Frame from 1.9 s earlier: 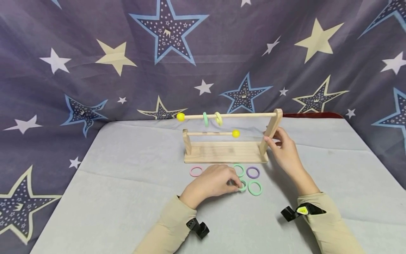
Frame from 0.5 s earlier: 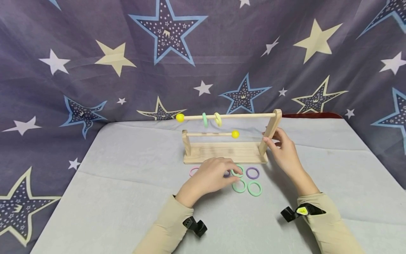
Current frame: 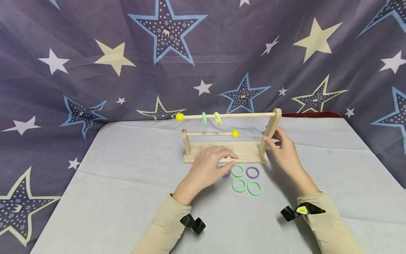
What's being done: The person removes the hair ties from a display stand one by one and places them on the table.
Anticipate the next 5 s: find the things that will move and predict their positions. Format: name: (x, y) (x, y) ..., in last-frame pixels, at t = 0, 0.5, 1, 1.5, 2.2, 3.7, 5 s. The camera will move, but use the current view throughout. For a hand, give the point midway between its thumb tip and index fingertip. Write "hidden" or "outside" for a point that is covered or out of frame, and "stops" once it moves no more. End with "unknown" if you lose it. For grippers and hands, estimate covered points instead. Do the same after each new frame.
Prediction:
green hair tie: (204, 119) (204, 119) (204, 119) (204, 119) (204, 119) (196, 117) (184, 119)
left hand: (232, 160) (224, 145) (210, 137) (199, 131) (200, 127) (193, 124) (181, 126)

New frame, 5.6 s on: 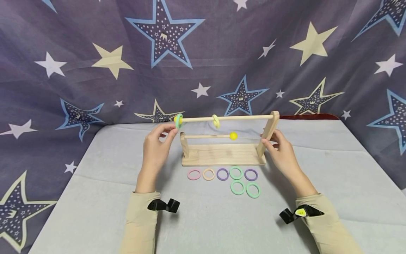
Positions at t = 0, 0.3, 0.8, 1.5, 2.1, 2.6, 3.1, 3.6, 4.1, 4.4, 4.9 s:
green hair tie: (178, 121) (172, 122) (173, 127) (197, 138) (211, 147) (218, 162) (222, 175) (223, 185) stops
left hand: (173, 128) (170, 127) (172, 134) (194, 145) (207, 154) (213, 166) (216, 179) (217, 188) (219, 188) (221, 188) (225, 171)

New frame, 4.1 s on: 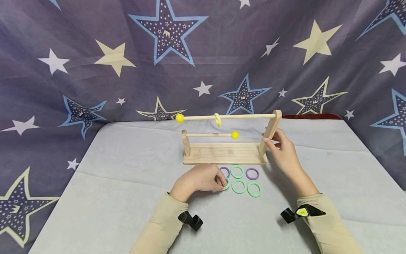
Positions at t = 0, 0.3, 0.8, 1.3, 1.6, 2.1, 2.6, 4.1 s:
left hand: (220, 187) (222, 187) (227, 169) (226, 157) (222, 148) (214, 137) (213, 131) (212, 127)

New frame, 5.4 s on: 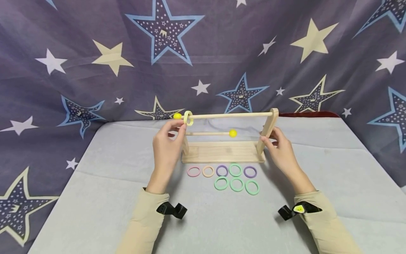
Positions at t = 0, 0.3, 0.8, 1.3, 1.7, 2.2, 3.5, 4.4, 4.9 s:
yellow hair tie: (188, 119) (184, 118) (179, 119) (174, 117) (173, 121) (180, 135) (199, 156) (207, 175) (206, 181)
left hand: (181, 124) (176, 123) (170, 123) (168, 122) (169, 127) (176, 140) (193, 163) (200, 179) (200, 184)

